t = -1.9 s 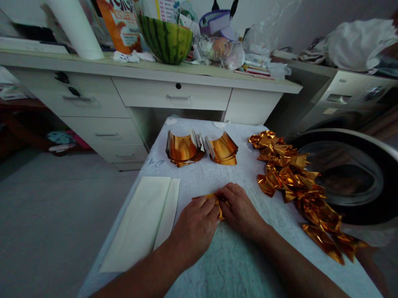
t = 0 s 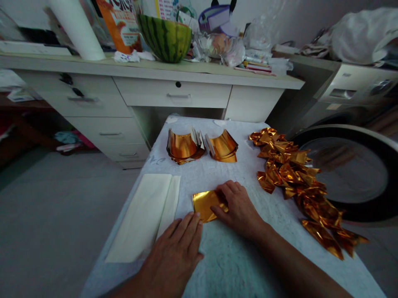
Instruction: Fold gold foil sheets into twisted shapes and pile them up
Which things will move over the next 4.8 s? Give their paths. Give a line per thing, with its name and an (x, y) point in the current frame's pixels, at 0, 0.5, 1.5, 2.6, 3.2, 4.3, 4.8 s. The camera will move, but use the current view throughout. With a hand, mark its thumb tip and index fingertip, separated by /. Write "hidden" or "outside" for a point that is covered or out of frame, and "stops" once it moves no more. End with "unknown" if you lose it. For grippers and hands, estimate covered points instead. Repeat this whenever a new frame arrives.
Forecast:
left hand: (203, 246)/(203, 225) (202, 233)/(209, 220) (196, 235)/(202, 226) (209, 216)/(210, 218) (206, 208)/(206, 215) (200, 206)/(204, 209) (197, 206)/(204, 208)
right hand: (214, 206)/(216, 194) (207, 212)/(215, 194) (232, 211)/(223, 183) (227, 209)/(223, 211) (226, 204)/(226, 207) (223, 200)/(227, 202) (225, 200)/(227, 202)

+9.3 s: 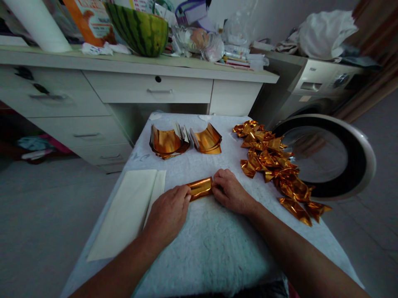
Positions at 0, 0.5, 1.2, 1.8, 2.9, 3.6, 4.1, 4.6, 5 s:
left hand: (187, 196)/(190, 199) (188, 197)/(188, 201) (187, 197)/(190, 199) (187, 197)/(190, 200) (182, 198)/(188, 199) (191, 220)/(195, 206) (190, 219)/(193, 206) (188, 218)/(196, 201) (188, 214)/(196, 202)
right hand: (214, 189)/(215, 193) (213, 189)/(214, 192) (212, 190)/(215, 191) (211, 192)/(206, 197) (204, 193)/(204, 195) (198, 195)/(203, 194) (194, 197)/(202, 191) (204, 193)/(208, 181) (212, 191)/(216, 174)

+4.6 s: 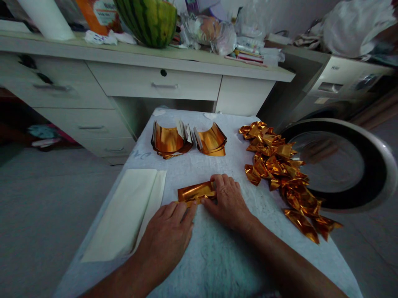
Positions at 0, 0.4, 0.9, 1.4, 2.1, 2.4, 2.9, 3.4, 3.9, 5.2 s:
gold foil sheet with white backing: (197, 193) (196, 193) (197, 194) (196, 194) (196, 194) (196, 194) (204, 192) (204, 192) (201, 189) (205, 178)
left hand: (186, 222)/(196, 204) (187, 219)/(195, 206) (187, 223)/(194, 207) (182, 225)/(196, 207) (183, 224)/(187, 210) (182, 224)/(187, 211) (191, 199)/(192, 199) (191, 204)/(196, 203) (195, 190)/(190, 174) (201, 187)/(201, 194)
right hand: (204, 197)/(210, 184) (213, 195)/(218, 178) (220, 193)/(220, 179) (206, 200)/(202, 203) (203, 223)/(193, 206) (216, 209)/(210, 207) (210, 199)/(208, 182) (214, 197)/(215, 194) (217, 188)/(218, 189) (219, 192)/(212, 187)

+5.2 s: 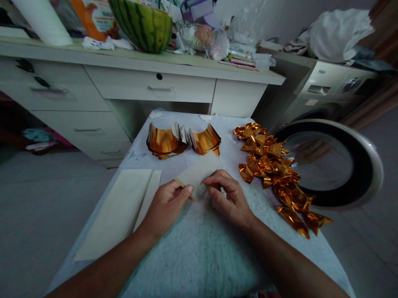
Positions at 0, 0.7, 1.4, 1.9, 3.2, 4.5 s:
gold foil sheet with white backing: (198, 176) (200, 190) (206, 196) (205, 196) (198, 189) (198, 189)
left hand: (195, 185)/(195, 192) (188, 188)/(185, 175) (188, 200)/(207, 194) (203, 222)/(207, 194) (157, 155)/(146, 143) (160, 141)/(156, 141)
right hand: (211, 189)/(205, 185) (213, 182)/(218, 173) (219, 186)/(210, 185) (217, 205)/(209, 192) (210, 192)/(210, 196) (211, 191)/(210, 195)

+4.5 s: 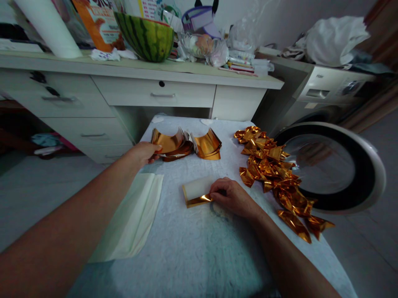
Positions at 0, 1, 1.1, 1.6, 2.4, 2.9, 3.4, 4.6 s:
left hand: (162, 145)/(158, 145) (192, 203)/(190, 193) (192, 200)/(190, 192) (189, 198)/(187, 191) (188, 196)/(184, 185) (188, 197)/(188, 190) stops
right hand: (212, 195)/(211, 199) (210, 195)/(211, 199) (210, 195)/(211, 198) (209, 190)/(210, 192) stops

